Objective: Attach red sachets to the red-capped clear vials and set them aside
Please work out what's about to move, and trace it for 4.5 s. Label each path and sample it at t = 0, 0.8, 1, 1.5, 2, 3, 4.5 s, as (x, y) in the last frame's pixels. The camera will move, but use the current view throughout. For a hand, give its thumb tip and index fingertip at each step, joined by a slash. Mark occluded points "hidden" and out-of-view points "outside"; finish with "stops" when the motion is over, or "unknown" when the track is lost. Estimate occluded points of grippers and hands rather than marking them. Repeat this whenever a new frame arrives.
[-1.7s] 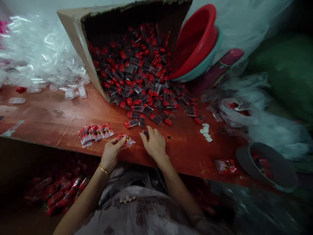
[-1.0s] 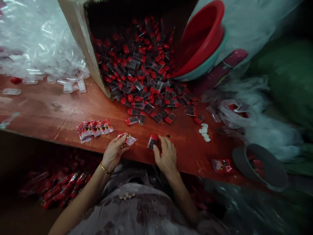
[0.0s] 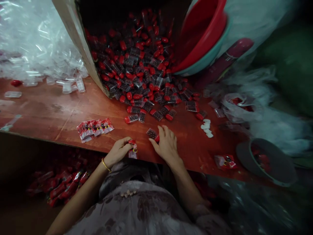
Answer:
red printed sachet: (133, 149) (134, 143) (130, 142) (128, 140) (129, 140) (128, 140) (128, 144)
red-capped clear vial: (153, 134) (156, 133) (158, 133) (155, 135) (148, 141) (142, 145) (138, 147)
left hand: (134, 146)/(134, 148) (133, 143)/(132, 144) (130, 138)/(131, 143) (130, 140)/(131, 141) (129, 138)/(133, 143) (129, 137)/(130, 140) (139, 148)/(139, 141)
right hand: (151, 138)/(155, 129) (141, 141)/(141, 141) (154, 137)/(157, 130) (154, 135)/(158, 129) (149, 144)/(147, 139) (139, 147)/(138, 143) (134, 150)/(132, 139)

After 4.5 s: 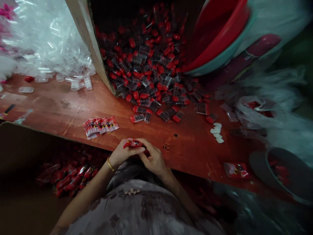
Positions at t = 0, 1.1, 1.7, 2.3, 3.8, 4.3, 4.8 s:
red printed sachet: (133, 144) (132, 139) (115, 148) (112, 154) (80, 176) hidden hidden
left hand: (144, 149)/(144, 141) (135, 142)/(140, 146) (118, 147)/(124, 151) (114, 157)/(121, 165) (86, 181)/(85, 179) (104, 135)/(103, 130) (113, 130)/(115, 130)
right hand: (139, 150)/(137, 139) (135, 147)/(135, 140) (123, 153)/(119, 143) (123, 157)/(119, 158) unknown

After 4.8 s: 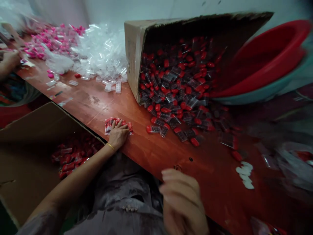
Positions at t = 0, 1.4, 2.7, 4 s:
red printed sachet: hidden (142, 134) (139, 140) (141, 137)
red-capped clear vial: hidden hidden (163, 140) (150, 149)
left hand: (129, 132)/(131, 132) (143, 135)/(142, 137) (140, 138)/(138, 141) (146, 145)/(145, 144)

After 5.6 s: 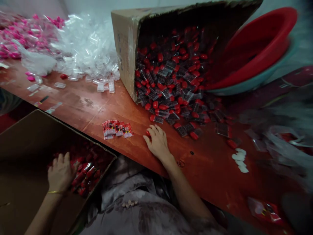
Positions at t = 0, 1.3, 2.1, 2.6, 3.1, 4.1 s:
red printed sachet: hidden (135, 129) (149, 126) (139, 132) (138, 134) (142, 134)
red-capped clear vial: (149, 133) (162, 140) (163, 140) (163, 140) (158, 145) (155, 147)
left hand: (82, 158)/(77, 154) (135, 128)/(135, 126) (141, 127)/(137, 120) (141, 133)/(138, 137) (141, 133)/(140, 137) (151, 142)/(148, 140)
right hand: (146, 135)/(146, 130) (145, 138)/(143, 134) (156, 126)/(152, 135) (157, 142)/(159, 136) (162, 143)/(156, 139) (153, 152)/(154, 139)

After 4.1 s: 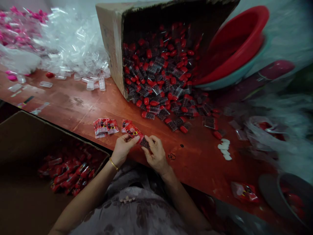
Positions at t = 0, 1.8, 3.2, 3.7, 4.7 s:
red printed sachet: hidden (127, 127) (139, 125) (134, 128) (136, 134)
red-capped clear vial: hidden (159, 128) (159, 130) (159, 130) (146, 141)
right hand: (144, 147)/(144, 135) (161, 132)/(160, 125) (146, 125)/(144, 132) (142, 129)/(137, 131) (150, 144)/(146, 144)

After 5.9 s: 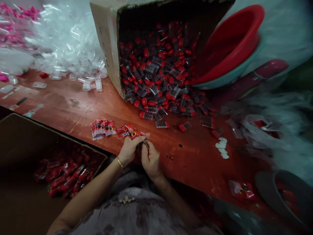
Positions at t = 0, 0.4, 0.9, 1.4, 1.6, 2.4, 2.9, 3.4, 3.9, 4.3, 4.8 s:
red printed sachet: (132, 132) (145, 131) (175, 130) (179, 133) (172, 131) (102, 97) stops
red-capped clear vial: (144, 143) (153, 144) (177, 142) (183, 141) (177, 142) (102, 97) stops
stack of red sachets: (103, 129) (103, 129) (103, 129) (103, 129) (103, 129) (103, 129) (140, 128) (147, 125) (148, 127) (147, 128) (147, 124)
red printed sachet: (121, 133) (121, 133) (121, 133) (121, 133) (121, 133) (122, 131) (144, 132) (152, 131) (156, 136) (162, 133) (149, 131)
left hand: (145, 135)/(144, 134) (154, 135)/(153, 136) (173, 138)/(172, 138) (174, 141)/(173, 145) (170, 138)/(169, 143) (107, 109)/(102, 106) (142, 128)/(136, 119) (150, 133)/(150, 127) (153, 133)/(154, 131) (154, 131)/(152, 121) (153, 126)/(154, 127)
right hand: (144, 144)/(140, 141) (148, 147)/(145, 143) (168, 145)/(162, 142) (173, 144)/(166, 144) (168, 147)/(162, 142) (127, 133)/(129, 124) (144, 140)/(144, 128) (153, 134)/(156, 129) (161, 137)/(162, 131) (166, 133)/(164, 135) (168, 132)/(165, 130)

